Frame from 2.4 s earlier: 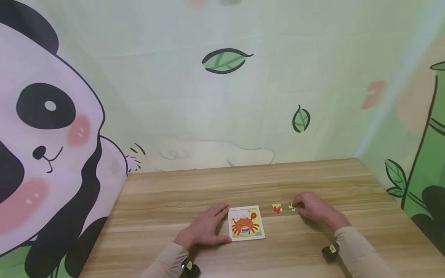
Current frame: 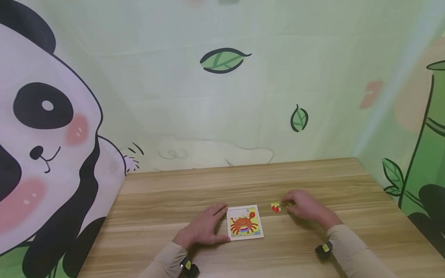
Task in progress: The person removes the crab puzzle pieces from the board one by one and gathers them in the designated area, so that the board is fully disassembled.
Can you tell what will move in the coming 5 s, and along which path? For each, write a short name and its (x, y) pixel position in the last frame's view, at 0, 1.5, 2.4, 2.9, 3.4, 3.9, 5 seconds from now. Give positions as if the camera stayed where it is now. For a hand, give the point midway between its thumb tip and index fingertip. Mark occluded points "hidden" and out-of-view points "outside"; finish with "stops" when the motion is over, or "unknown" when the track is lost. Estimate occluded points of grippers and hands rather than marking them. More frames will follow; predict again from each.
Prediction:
right hand: (277, 200) (255, 205) (247, 206) (245, 208) stops

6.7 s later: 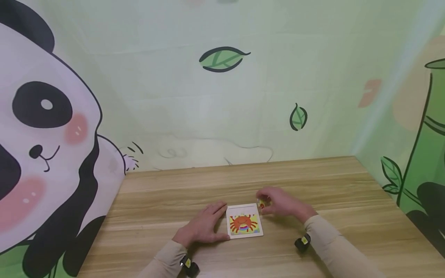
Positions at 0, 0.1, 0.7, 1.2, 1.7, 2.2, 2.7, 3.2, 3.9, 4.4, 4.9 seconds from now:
corner puzzle piece with red crab claw: (261, 205) (265, 203) (281, 199) (294, 200) (305, 202) (308, 204) stops
right hand: (253, 200) (256, 198) (271, 194) (283, 195) (292, 197) (296, 200) (296, 200) (279, 196) (253, 199) (239, 206) (233, 213)

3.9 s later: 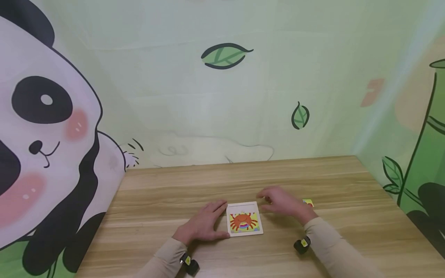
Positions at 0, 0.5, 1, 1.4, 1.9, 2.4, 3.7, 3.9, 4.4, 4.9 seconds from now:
edge puzzle piece with crab legs: (234, 220) (234, 220) (234, 220) (234, 220) (235, 219) (236, 218) (239, 213) (239, 212) (240, 210) (248, 205)
right hand: (254, 198) (239, 204) (233, 211) (231, 213) (232, 215) (231, 214) (231, 209) (231, 209) (232, 206) (240, 201)

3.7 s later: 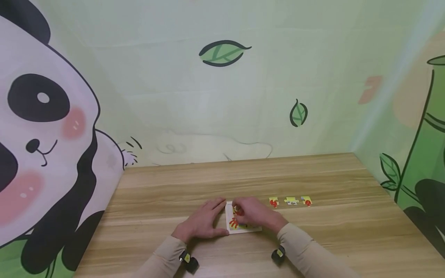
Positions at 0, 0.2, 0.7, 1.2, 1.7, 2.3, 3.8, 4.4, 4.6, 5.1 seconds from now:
edge puzzle piece with crab legs: (238, 210) (238, 210) (239, 208) (246, 203) (259, 201) (277, 206) (277, 218) stops
right hand: (230, 207) (230, 207) (231, 204) (239, 199) (250, 197) (268, 204) (270, 214) (270, 212) (267, 209) (255, 204)

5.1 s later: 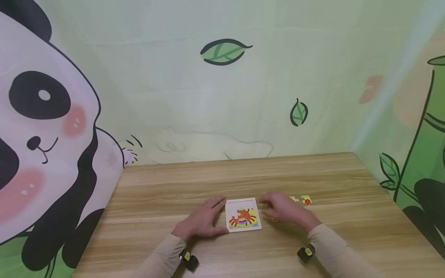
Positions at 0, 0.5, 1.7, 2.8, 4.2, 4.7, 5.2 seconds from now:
puzzle piece with orange crab body: (243, 215) (243, 215) (243, 214) (243, 213) (243, 212) (245, 210) (248, 204)
right hand: (255, 202) (241, 202) (238, 209) (236, 207) (237, 207) (237, 206) (239, 200)

